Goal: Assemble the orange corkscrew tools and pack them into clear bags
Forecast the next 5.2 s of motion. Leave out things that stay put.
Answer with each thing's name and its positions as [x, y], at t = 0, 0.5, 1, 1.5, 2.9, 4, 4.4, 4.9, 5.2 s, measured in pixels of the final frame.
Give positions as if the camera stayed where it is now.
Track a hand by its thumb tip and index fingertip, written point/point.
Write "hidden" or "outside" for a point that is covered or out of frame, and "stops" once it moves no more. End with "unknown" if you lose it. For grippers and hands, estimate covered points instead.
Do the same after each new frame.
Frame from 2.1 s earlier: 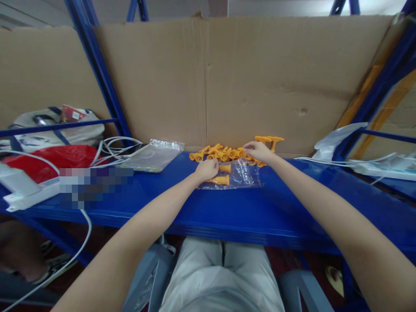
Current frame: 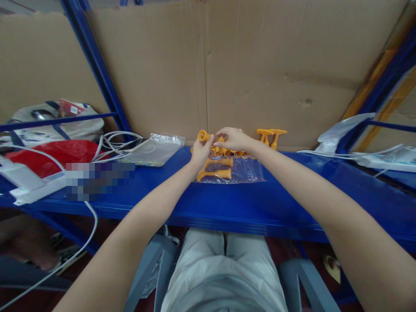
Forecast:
orange T-handled corkscrew: [207, 137] [217, 138] [233, 149] [270, 154] [249, 161] [250, 164] [242, 165] [231, 161] [233, 162]
left hand: [212, 134]/[213, 137] [210, 129]/[223, 139] [227, 139]/[234, 144] unknown
right hand: [215, 143]/[215, 138] [231, 146]/[230, 134] [240, 153]/[238, 147] [273, 154]/[272, 153] [259, 164]/[260, 165] [259, 168]/[262, 172] [252, 170]/[252, 168] [240, 168]/[241, 156] [243, 167]/[244, 159]

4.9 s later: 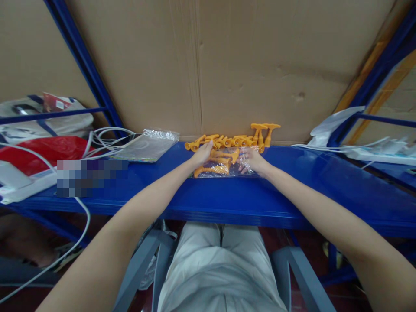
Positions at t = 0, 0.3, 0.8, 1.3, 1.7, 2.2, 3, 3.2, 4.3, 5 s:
orange T-handled corkscrew: hidden hidden hidden hidden hidden hidden hidden [228, 142] [261, 126] [241, 158]
left hand: [210, 140]/[216, 143] [210, 141]/[217, 143] [219, 152]/[220, 149] [221, 155]/[221, 151] [221, 155]/[219, 156] [222, 156]/[217, 160] [219, 155]/[216, 159] stops
right hand: [234, 162]/[236, 151] [237, 162]/[238, 154] [232, 165]/[231, 163] [234, 170]/[226, 168] [233, 170]/[222, 164] [231, 162]/[223, 157] [227, 144]/[223, 136] [228, 150]/[223, 143] [254, 132]/[255, 125] [244, 163]/[240, 163]

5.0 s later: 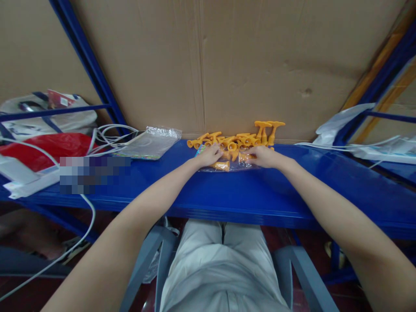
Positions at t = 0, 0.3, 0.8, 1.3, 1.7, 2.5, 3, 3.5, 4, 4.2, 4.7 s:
orange T-handled corkscrew: [244, 156] [239, 155] [243, 160] [239, 160] [235, 157] [226, 157] hidden hidden hidden hidden hidden
orange T-handled corkscrew: hidden hidden hidden hidden hidden hidden hidden hidden [230, 142] [234, 134] [220, 131]
left hand: [222, 152]/[221, 155] [217, 147]/[218, 151] [215, 145]/[215, 150] [209, 143]/[205, 145] [209, 143]/[206, 146] [207, 143]/[209, 149] [211, 142]/[210, 147] [218, 152]/[215, 159] [218, 152]/[214, 159] [218, 150]/[216, 156] [219, 141]/[218, 135]
right hand: [247, 161]/[243, 161] [240, 158]/[234, 159] [243, 154]/[240, 155] [246, 161]/[245, 156] [243, 153]/[244, 150] [239, 165]/[243, 162] [237, 164]/[236, 162] [244, 143]/[240, 143] [234, 143]/[226, 141] [236, 135]/[229, 133] [216, 126]/[215, 127]

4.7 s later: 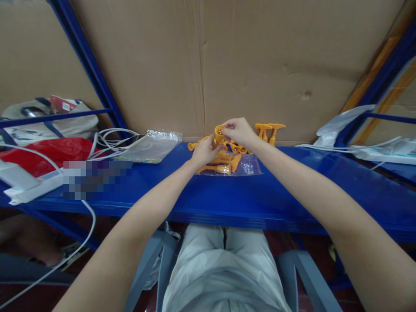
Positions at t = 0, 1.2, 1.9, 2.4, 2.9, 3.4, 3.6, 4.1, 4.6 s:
orange T-handled corkscrew: [220, 133] [220, 141] [264, 159] [267, 163] [252, 162] [241, 160] [232, 160] [225, 160] [224, 160]
left hand: [220, 144]/[218, 138] [230, 141]/[224, 149] [203, 145]/[203, 149] [205, 154]/[202, 159] [207, 155]/[203, 162] [207, 152]/[204, 162] [208, 148]/[205, 162] [208, 145]/[206, 158] [208, 144]/[207, 158]
right hand: [217, 129]/[216, 130] [229, 150]/[229, 149] [274, 160]/[275, 161] [279, 165]/[280, 167] [259, 164]/[259, 167] [244, 165]/[247, 167] [239, 163]/[239, 164] [238, 162]/[240, 157] [236, 160]/[241, 156]

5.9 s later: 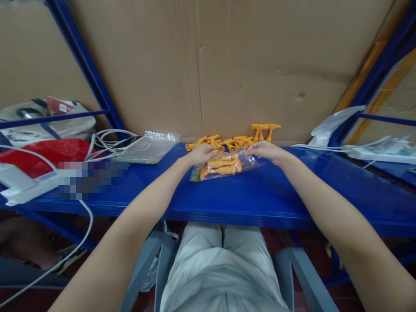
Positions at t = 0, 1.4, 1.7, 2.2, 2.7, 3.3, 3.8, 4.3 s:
clear plastic bag with colourful header: [222, 165] [227, 176] [228, 173] [229, 173] [229, 172] [226, 174] [226, 173] [227, 177]
left hand: [215, 150]/[217, 152] [220, 151]/[218, 151] [214, 151]/[212, 149] [214, 155]/[214, 150] [208, 155]/[214, 156] [209, 155]/[210, 159] [210, 149]/[214, 155] [215, 150]/[220, 154]
right hand: [244, 154]/[245, 156] [244, 148]/[244, 150] [244, 150]/[244, 151] [243, 157]/[240, 153] [244, 158]/[245, 155] [238, 160]/[242, 157] [236, 153]/[244, 158] [239, 160]/[237, 162]

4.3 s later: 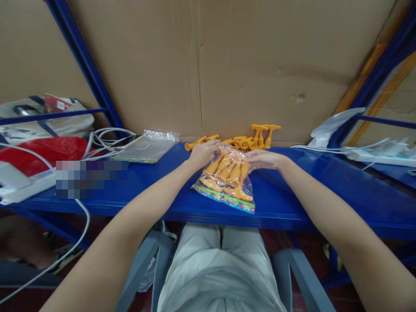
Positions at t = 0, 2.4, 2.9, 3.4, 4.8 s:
clear plastic bag with colourful header: [226, 178] [327, 159] [333, 161] [339, 160] [334, 158]
left hand: [214, 150]/[219, 154] [211, 151]/[218, 147] [211, 151]/[218, 149] [211, 152]/[218, 151] [174, 153]/[170, 149]
right hand: [239, 160]/[237, 162] [302, 154]/[322, 151] [308, 155]/[330, 154] [303, 151]/[313, 152] [267, 153]/[268, 147]

